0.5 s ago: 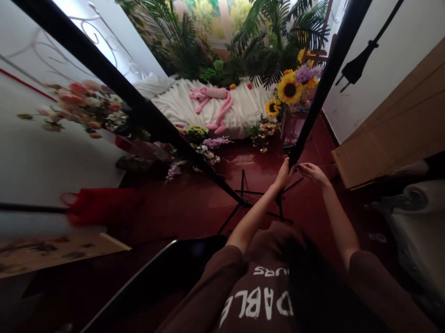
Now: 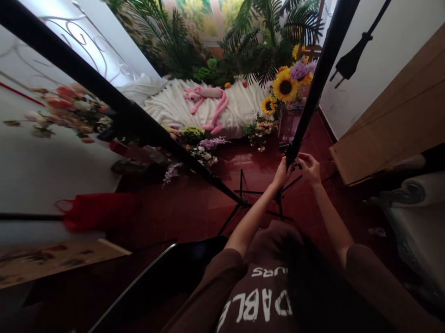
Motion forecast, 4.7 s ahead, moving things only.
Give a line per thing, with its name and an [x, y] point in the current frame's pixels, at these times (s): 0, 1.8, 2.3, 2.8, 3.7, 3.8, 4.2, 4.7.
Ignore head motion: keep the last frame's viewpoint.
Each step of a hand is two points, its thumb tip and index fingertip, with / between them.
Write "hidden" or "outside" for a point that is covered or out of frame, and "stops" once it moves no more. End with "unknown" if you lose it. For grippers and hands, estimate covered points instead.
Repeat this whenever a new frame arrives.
black tripod light stand: [301, 130] [298, 135] [298, 136] [297, 136] [299, 144] stops
left hand: [294, 164]/[291, 158] [292, 163]/[292, 157] [292, 163]/[292, 157] [293, 163]/[292, 158] [196, 182]/[197, 177] unknown
right hand: [298, 160]/[297, 156] [298, 169]/[297, 160] [299, 159]/[297, 156] [298, 165]/[297, 162] [278, 200]/[278, 199] [276, 201]/[275, 200] [245, 196]/[247, 196] [215, 177]/[216, 181]

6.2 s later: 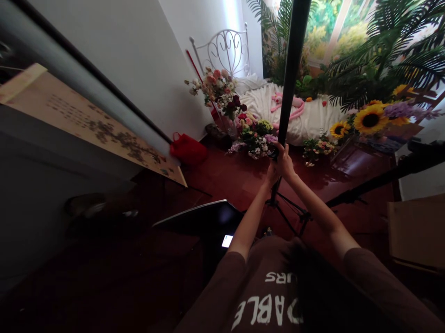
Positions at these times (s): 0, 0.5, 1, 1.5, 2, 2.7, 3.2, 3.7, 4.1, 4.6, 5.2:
black tripod light stand: [375, 182] [375, 182] [375, 182] [375, 182] [375, 182] [375, 182] [375, 182] [388, 170] [389, 169] [395, 173] [394, 169]
right hand: [271, 157]/[272, 141] [284, 169]/[282, 158] [287, 190]/[279, 188] [287, 185]/[280, 179] [286, 179]/[282, 171] [304, 202]/[301, 199] [372, 201]/[356, 202] [362, 199]/[359, 201] [363, 203]/[364, 202] [383, 168]/[421, 142] [362, 183]/[373, 165]

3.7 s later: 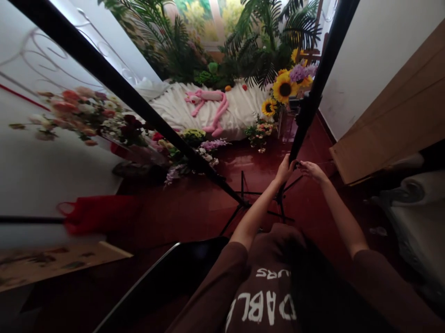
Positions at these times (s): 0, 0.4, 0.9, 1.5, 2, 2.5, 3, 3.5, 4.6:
black tripod light stand: [302, 130] [302, 128] [303, 132] [303, 128] [303, 130] [301, 131] [301, 131] [297, 146] [297, 146]
left hand: [295, 160]/[295, 158] [295, 160]/[294, 158] [296, 160]/[294, 158] [295, 160]/[293, 154] [294, 160]/[292, 153] [296, 160]/[293, 155] [295, 160]/[293, 157] [238, 185]/[246, 184] [209, 169]/[213, 170]
right hand: [299, 162]/[299, 165] [301, 165]/[302, 163] [290, 132]/[301, 98] [290, 150]/[289, 131] [300, 163]/[300, 145] [302, 160]/[303, 155] [301, 162]/[300, 160] [296, 184]/[294, 182] [224, 174]/[223, 184]

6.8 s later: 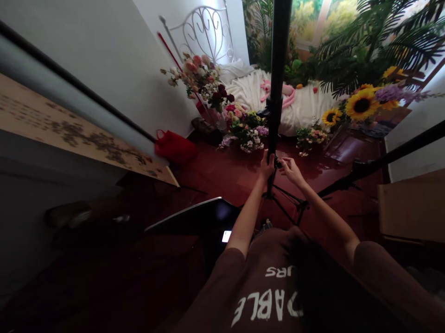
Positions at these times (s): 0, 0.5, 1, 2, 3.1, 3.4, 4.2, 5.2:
black tripod light stand: [360, 171] [360, 171] [360, 171] [360, 171] [382, 153] [380, 153] [377, 154] [373, 155]
left hand: [273, 154]/[274, 153] [273, 153]/[273, 153] [273, 154]/[273, 153] [268, 158]/[270, 153] [350, 182]/[347, 175] [350, 182]/[347, 176] [350, 185]/[346, 174] [351, 182]/[351, 175]
right hand: [280, 159]/[282, 159] [279, 161]/[279, 164] [276, 165]/[282, 158] [288, 179]/[286, 173] [358, 181]/[351, 188] [356, 186]/[356, 187] [348, 172]/[355, 169] [381, 165]/[391, 154]

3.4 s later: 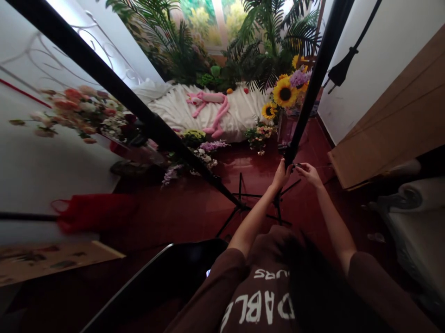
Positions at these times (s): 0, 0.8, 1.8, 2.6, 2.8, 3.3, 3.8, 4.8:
black tripod light stand: [299, 131] [298, 132] [296, 134] [296, 136] [295, 136] [295, 138] [294, 139] [299, 143]
left hand: [292, 164]/[289, 160] [293, 167]/[288, 159] [291, 165]/[290, 159] [291, 165]/[289, 159] [291, 165]/[289, 159] [291, 165]/[289, 159] [291, 165]/[290, 160] [201, 173]/[206, 170]
right hand: [295, 167]/[297, 167] [283, 157]/[289, 152] [294, 144]/[299, 131] [296, 174]/[297, 162] [298, 169]/[300, 160] [298, 165]/[303, 158] [297, 164]/[300, 166] [280, 204]/[280, 203]

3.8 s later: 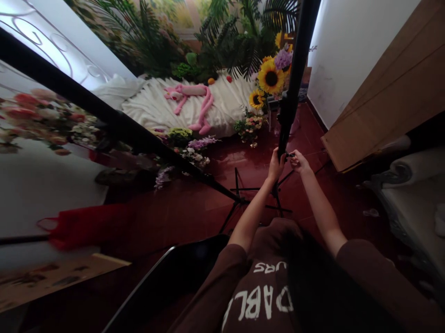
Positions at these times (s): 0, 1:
left hand: [284, 154]/[282, 148] [190, 172]/[196, 168]
right hand: [291, 152]/[293, 154] [278, 194]/[277, 193]

